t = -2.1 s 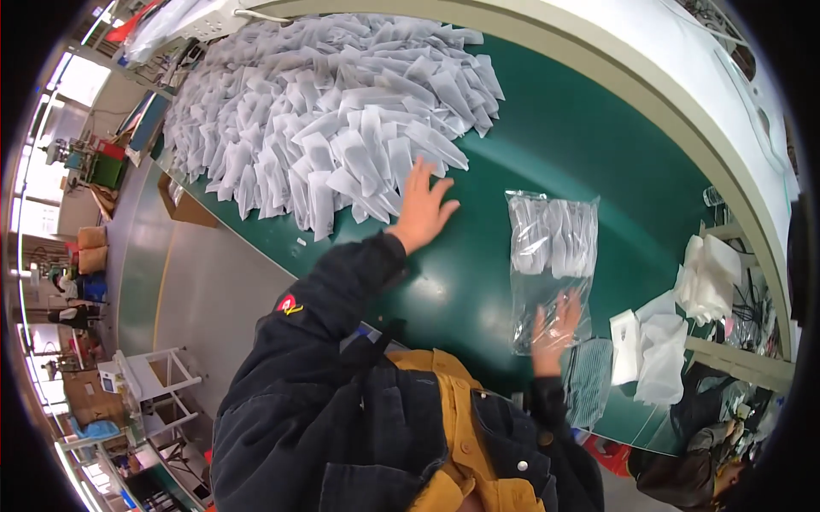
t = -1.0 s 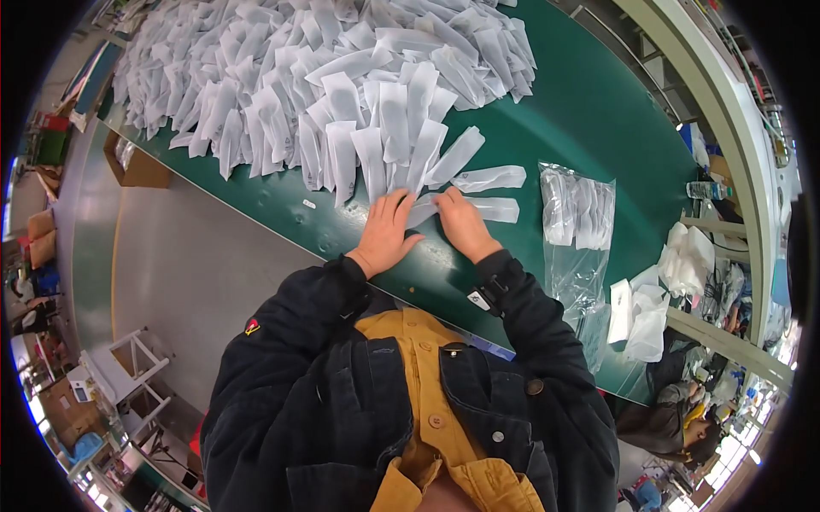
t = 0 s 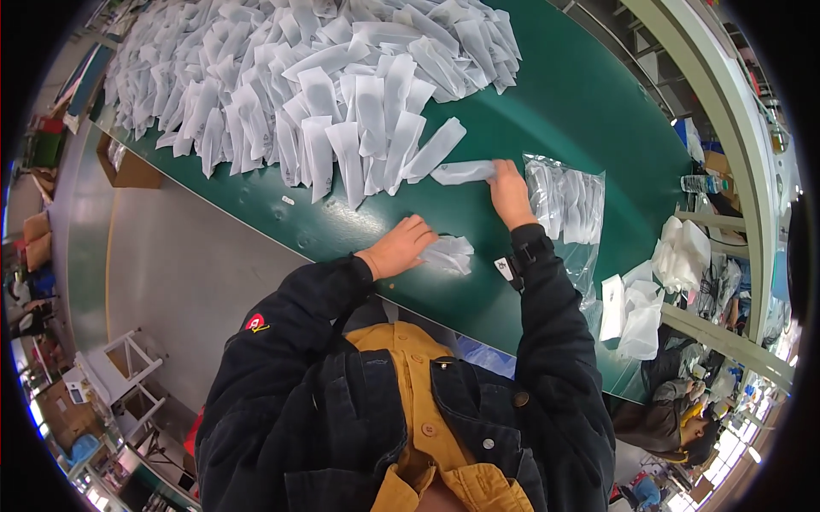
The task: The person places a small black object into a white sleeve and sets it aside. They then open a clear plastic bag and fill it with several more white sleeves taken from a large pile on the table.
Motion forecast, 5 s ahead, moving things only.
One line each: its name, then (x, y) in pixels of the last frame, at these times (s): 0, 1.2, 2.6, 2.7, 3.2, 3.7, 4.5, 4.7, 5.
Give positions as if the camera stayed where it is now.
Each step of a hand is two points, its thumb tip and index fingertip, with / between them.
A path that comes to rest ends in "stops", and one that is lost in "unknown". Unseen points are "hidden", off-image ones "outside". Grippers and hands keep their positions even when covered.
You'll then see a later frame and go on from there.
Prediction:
clear plastic bag: (568, 225) (568, 225) (573, 235) (573, 232) (550, 214) (528, 205) (511, 204) (511, 203) (522, 197)
bunch of white sleeves: (442, 253) (438, 256) (555, 346) (549, 315) (527, 210) (502, 194) (481, 194) (479, 192) hidden
left hand: (418, 263)/(434, 246) (415, 277)/(431, 242) (537, 312)/(550, 292) (544, 296)/(548, 288) (530, 277)/(532, 276) (520, 295)/(525, 289) (499, 167)/(496, 152) (501, 164)/(500, 144) (499, 219)/(516, 183)
right hand: (497, 185)/(490, 172) (431, 151)/(419, 142) (526, 363)/(552, 343) (539, 335)/(566, 317) (510, 218)/(543, 197) (491, 211)/(522, 181) (471, 214)/(500, 184) (470, 214)/(500, 187) (475, 199)/(513, 181)

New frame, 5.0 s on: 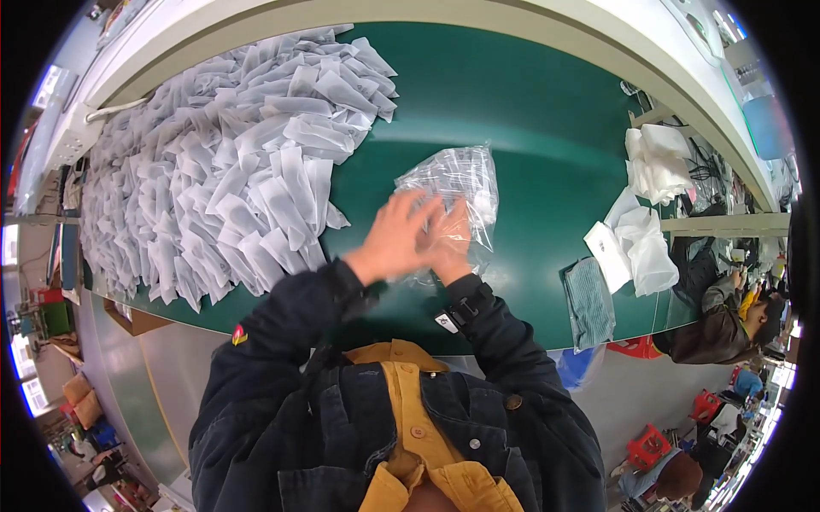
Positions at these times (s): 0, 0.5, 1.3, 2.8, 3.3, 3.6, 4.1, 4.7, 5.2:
clear plastic bag: (455, 205) (446, 206) (451, 193) (456, 187) stops
bunch of white sleeves: hidden hidden hidden hidden (303, 300) (319, 311) (324, 323) (332, 322) (335, 317)
left hand: (436, 241)/(435, 199) (450, 280)/(461, 274) (434, 263)/(437, 243) (316, 262)/(297, 258) (284, 303)/(268, 291) (309, 326)/(306, 312) (317, 334)/(319, 322) (320, 336)/(324, 324) (324, 333)/(324, 313)
right hand: (414, 229)/(441, 193) (402, 204)/(435, 170) (417, 200)/(443, 166) (433, 243)/(441, 245) (329, 304)/(327, 285) (284, 277)/(296, 257) (338, 289)/(332, 263) (324, 309)/(316, 293) (312, 282)/(307, 268)

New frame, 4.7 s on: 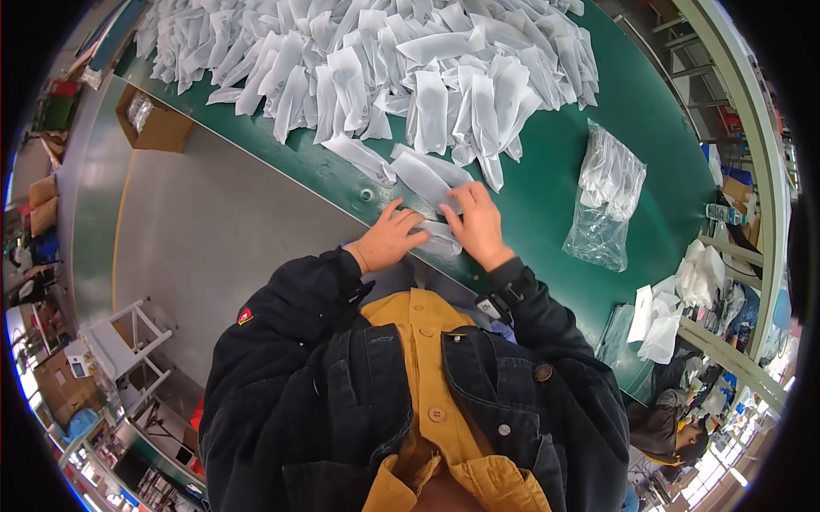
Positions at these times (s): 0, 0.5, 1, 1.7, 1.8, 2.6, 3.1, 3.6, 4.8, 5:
bunch of white sleeves: (433, 236) (438, 233) (442, 242) (449, 225) (454, 222) (538, 282) (547, 290) (562, 286) hidden hidden
left hand: (409, 243)/(423, 233) (414, 242)/(430, 223) (419, 245)/(439, 216) (431, 241)/(452, 205) (440, 241)/(461, 204) (538, 302)/(559, 281) (585, 265)/(599, 244) (585, 253)/(599, 252) (504, 169)/(523, 154) (446, 108)/(476, 94)
right hand: (440, 219)/(446, 200) (444, 187)/(454, 172) (404, 186)/(411, 168) (463, 235)/(464, 200) (459, 249)/(466, 207) (520, 309)/(546, 283) (535, 319)/(567, 297) (549, 317)/(581, 296) (584, 276)/(597, 269) (584, 285)/(589, 278)

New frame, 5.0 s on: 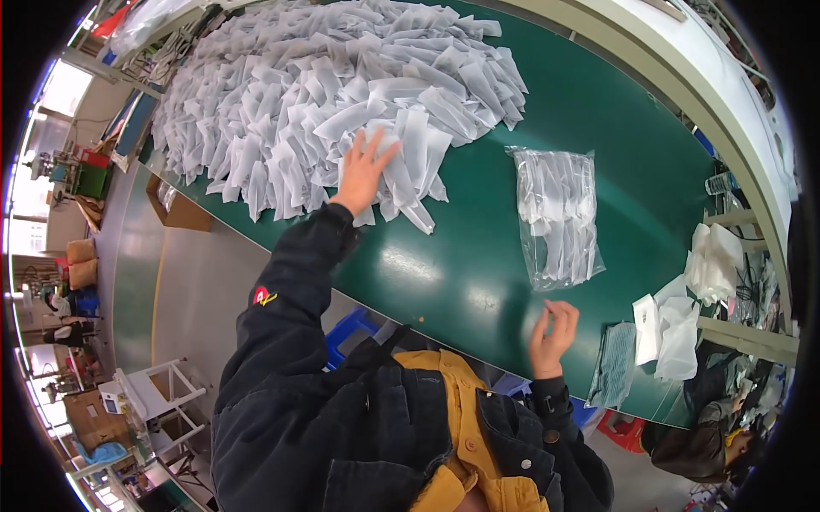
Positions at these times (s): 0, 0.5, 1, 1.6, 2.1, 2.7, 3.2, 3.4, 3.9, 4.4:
bunch of white sleeves: hidden (385, 228) (386, 267) (392, 275) (414, 269) (430, 274) (436, 276) (436, 278) (436, 282) (477, 319)
left hand: (371, 170)/(392, 150) (368, 213)/(377, 204) (362, 262)/(368, 253) (394, 251)/(395, 231) (404, 282)/(413, 261) (416, 299)/(433, 278) (423, 302)/(442, 277) (423, 305)/(443, 274) (432, 300)/(444, 262) (474, 309)/(487, 286)
right hand: (546, 310)/(547, 300) (425, 169)/(447, 162) (414, 222)/(420, 185) (420, 277)/(412, 264) (425, 229)/(428, 214) (463, 215)/(474, 202) (456, 243)/(463, 227) (448, 233)/(454, 218) (436, 308)/(441, 261) (468, 346)/(487, 307)

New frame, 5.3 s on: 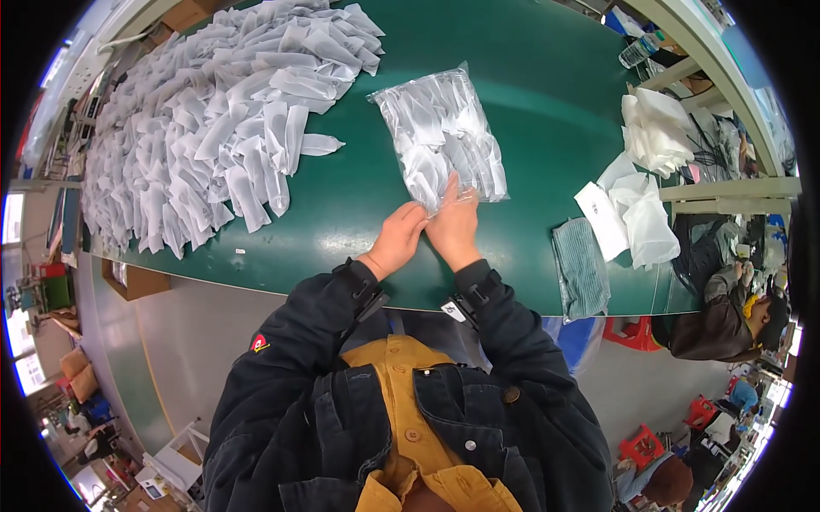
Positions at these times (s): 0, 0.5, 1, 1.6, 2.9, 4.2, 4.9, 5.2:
bunch of white sleeves: hidden hidden hidden hidden hidden (287, 220) (306, 231) (306, 237)
left hand: (426, 220)/(425, 217) (421, 225)/(420, 221) (420, 229)/(419, 218) (446, 199)/(461, 158) (390, 262)/(395, 250) (270, 228)/(272, 215) (293, 242)/(302, 225) (292, 246)/(300, 223)
right hand: (423, 211)/(456, 172) (436, 223)/(450, 210) (430, 200)/(436, 199) (450, 180)/(460, 175) (381, 165)/(388, 166) (291, 203)/(300, 189) (297, 192)/(303, 179) (304, 163)/(315, 156)

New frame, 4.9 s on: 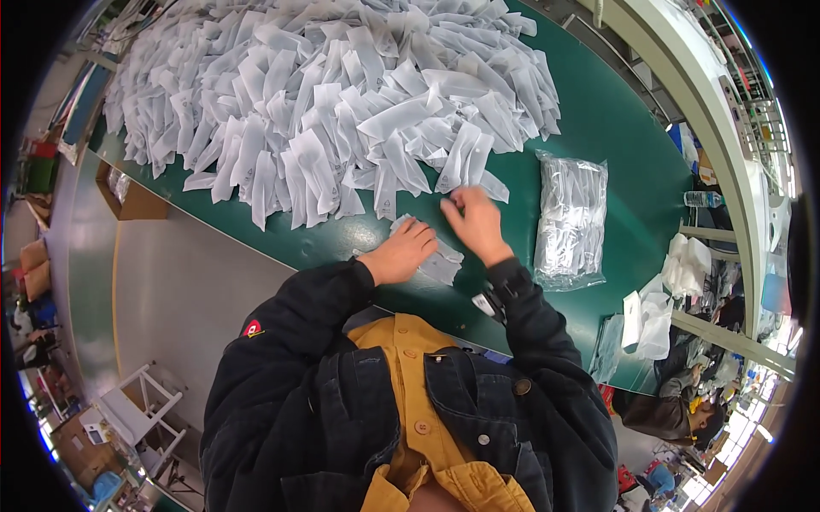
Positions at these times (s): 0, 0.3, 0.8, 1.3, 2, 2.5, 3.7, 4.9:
bunch of white sleeves: (432, 255) (437, 263) (443, 257) (446, 252) (534, 314) (564, 277) hidden hidden
bunch of white sleeves: hidden hidden hidden hidden hidden hidden (452, 243) (461, 270)
left hand: (411, 258)/(430, 247) (415, 264)/(437, 248) (414, 272)/(442, 251) (421, 266)/(452, 239) (517, 292)/(532, 271) (562, 280)/(568, 278) (429, 253)/(433, 234) (439, 286)/(457, 262)
right hand: (441, 214)/(451, 204) (450, 184)/(465, 183) (470, 190)/(483, 187) (459, 263)/(464, 232) (520, 341)/(550, 318) (551, 296)/(581, 279) (456, 156)/(462, 141) (479, 212)/(488, 194)

